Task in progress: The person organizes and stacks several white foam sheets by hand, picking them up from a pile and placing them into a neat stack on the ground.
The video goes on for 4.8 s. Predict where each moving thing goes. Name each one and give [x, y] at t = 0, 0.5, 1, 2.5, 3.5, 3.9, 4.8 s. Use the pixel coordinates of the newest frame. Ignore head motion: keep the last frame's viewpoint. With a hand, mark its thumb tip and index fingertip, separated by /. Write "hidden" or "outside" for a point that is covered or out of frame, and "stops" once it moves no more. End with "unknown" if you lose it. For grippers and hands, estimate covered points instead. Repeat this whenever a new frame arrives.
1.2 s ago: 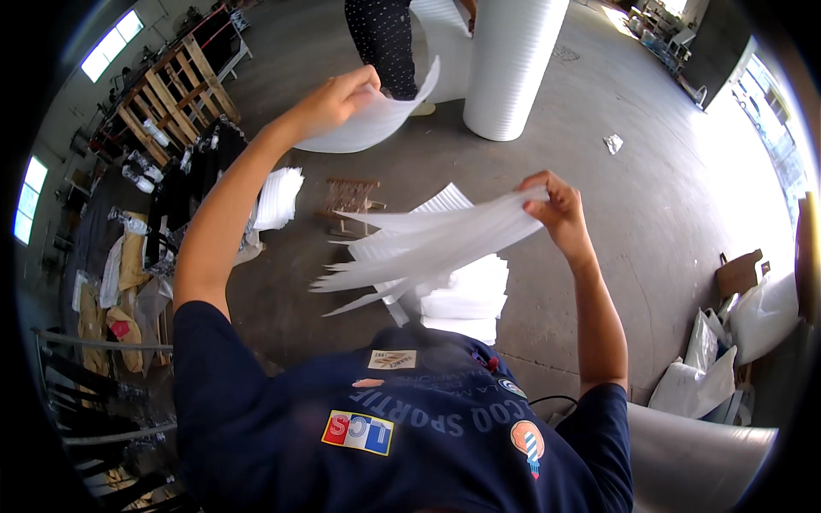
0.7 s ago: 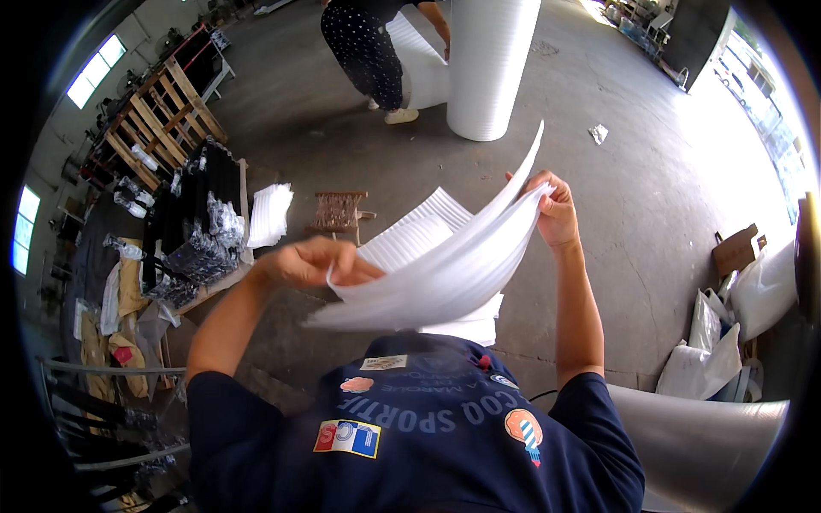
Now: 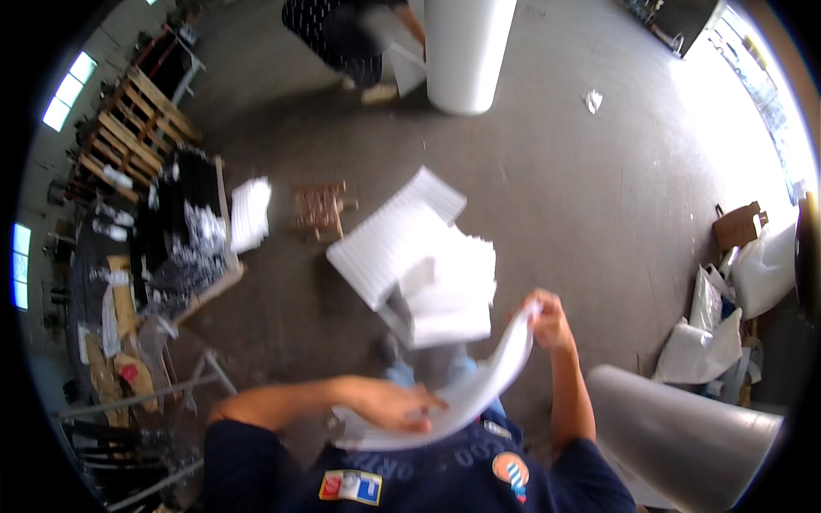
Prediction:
bundle of white foam sheets: [462, 404] [479, 349] [441, 240] [433, 261] [476, 305] [522, 314] [470, 327]
long white foam sheet: hidden hidden [399, 10] [399, 10] [399, 10] [399, 10] [406, 268]
left hand: [430, 430]/[443, 406] [470, 374]/[474, 338] [419, 270]/[422, 250] [421, 262]/[406, 255] [458, 307]/[442, 287] [435, 327]/[432, 323] [401, 300]/[417, 275]
right hand: [526, 321]/[524, 310] [505, 286]/[508, 279] [520, 211]/[529, 201] [438, 276]/[446, 252] [496, 307]/[493, 299] [536, 318]/[538, 316] [488, 329]/[489, 328]

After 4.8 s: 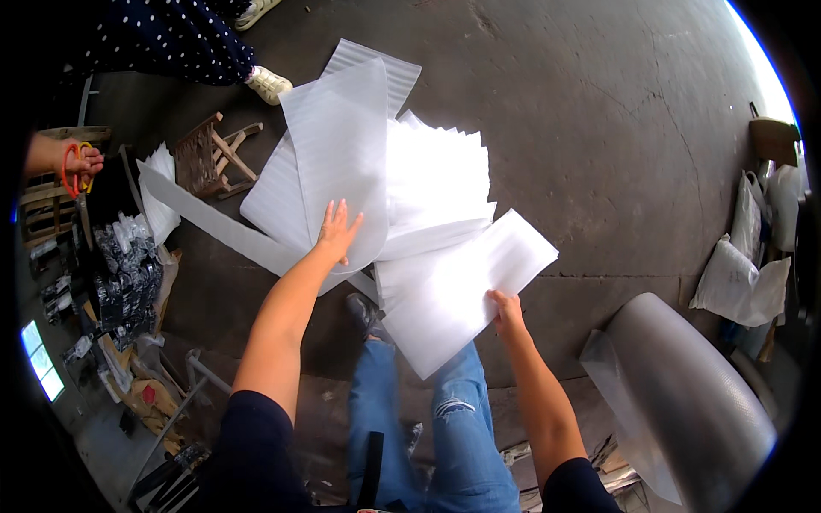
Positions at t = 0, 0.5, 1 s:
bundle of white foam sheets: [459, 289] [474, 278] [419, 211]
long white foam sheet: [327, 218] [341, 237] [273, 236]
left hand: [342, 262]/[358, 214] [389, 270]/[375, 234] [230, 303]/[228, 279]
right hand: [488, 292]/[491, 283] [490, 281]/[497, 274] [437, 223]/[442, 222]

